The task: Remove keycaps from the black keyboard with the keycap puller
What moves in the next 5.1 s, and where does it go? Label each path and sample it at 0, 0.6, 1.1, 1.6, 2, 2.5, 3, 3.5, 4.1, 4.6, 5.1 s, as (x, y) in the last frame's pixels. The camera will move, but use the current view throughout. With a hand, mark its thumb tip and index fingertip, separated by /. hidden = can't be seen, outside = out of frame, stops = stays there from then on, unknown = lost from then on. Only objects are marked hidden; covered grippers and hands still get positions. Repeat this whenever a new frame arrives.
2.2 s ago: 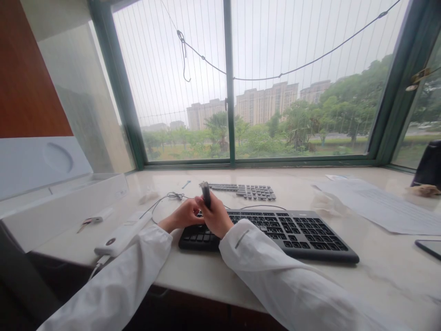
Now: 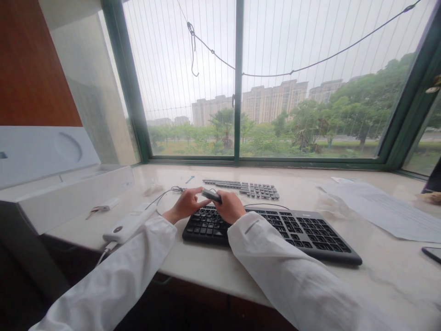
dark keycap puller: (212, 196) (202, 210) (202, 210) (202, 211) (202, 211) (202, 211) (202, 211) (202, 211) (207, 205) (218, 188) (221, 186)
black keycap: (205, 194) (194, 186) (206, 181) (209, 183) (210, 183) (211, 182) (211, 182) (210, 181) (205, 181) stops
left hand: (210, 201)/(208, 198) (201, 187)/(199, 185) (210, 183)/(210, 182) (212, 184)/(213, 183) (215, 185)/(216, 184) (216, 184)/(217, 183) (216, 184)/(217, 184) (213, 183)/(212, 185) (213, 180)/(213, 180) (207, 218)/(211, 210) (202, 215)/(209, 215)
right hand: (214, 199)/(215, 202) (214, 211)/(215, 208) (214, 212)/(214, 210) (213, 213)/(213, 210) (213, 212)/(213, 209) (214, 212)/(213, 209) (214, 212)/(213, 209) (213, 212)/(213, 209) (218, 204)/(218, 202) (224, 189)/(222, 191) (210, 185)/(210, 194)

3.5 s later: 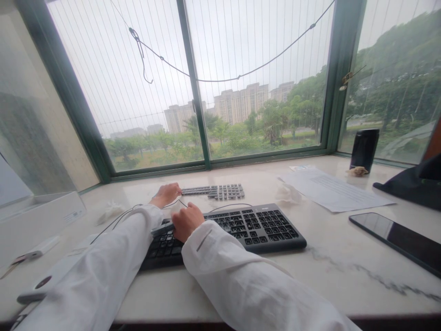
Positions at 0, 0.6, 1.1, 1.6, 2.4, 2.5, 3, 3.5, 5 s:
dark keycap puller: (164, 229) (168, 221) (179, 200) (179, 197) (171, 198) (170, 198) (169, 201) (165, 205) (164, 206)
left hand: (181, 194)/(181, 195) (179, 190)/(180, 190) (167, 237)/(174, 225) (162, 234)/(171, 231) (158, 236)/(169, 231) (158, 237)/(169, 230) (166, 232)/(171, 229) (169, 234)/(174, 231) (169, 231)/(170, 233)
right hand: (177, 227)/(177, 223) (181, 217)/(181, 215) (185, 200)/(184, 202) (165, 200)/(169, 209) unknown

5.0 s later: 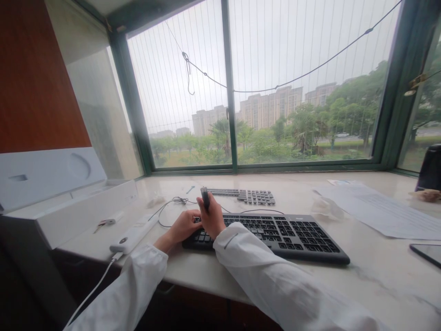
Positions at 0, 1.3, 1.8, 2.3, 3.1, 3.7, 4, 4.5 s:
dark keycap puller: (206, 200) (211, 196) (218, 195) (212, 198) (201, 204) stops

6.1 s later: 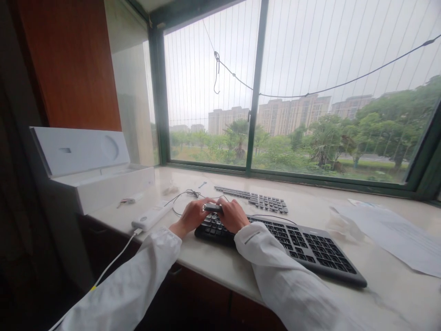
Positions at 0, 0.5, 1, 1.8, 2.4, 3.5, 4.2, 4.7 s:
dark keycap puller: (213, 208) (214, 206) (214, 205) (206, 218) (204, 221) (204, 221) (203, 220) (216, 201)
black keycap: hidden hidden (211, 209) (217, 188) stops
left hand: (212, 207)/(215, 205) (214, 208)/(212, 204) (212, 208)/(209, 204) (218, 189)/(218, 187) (220, 191)/(220, 190) (219, 191)/(220, 191) (219, 189)/(221, 190) (214, 192)/(214, 192)
right hand: (221, 209)/(218, 207) (220, 208)/(219, 208) (220, 208)/(219, 208) (214, 217)/(215, 218) (212, 218)/(215, 218) (212, 218)/(215, 218) (213, 219)/(215, 218) (222, 203)/(220, 202)

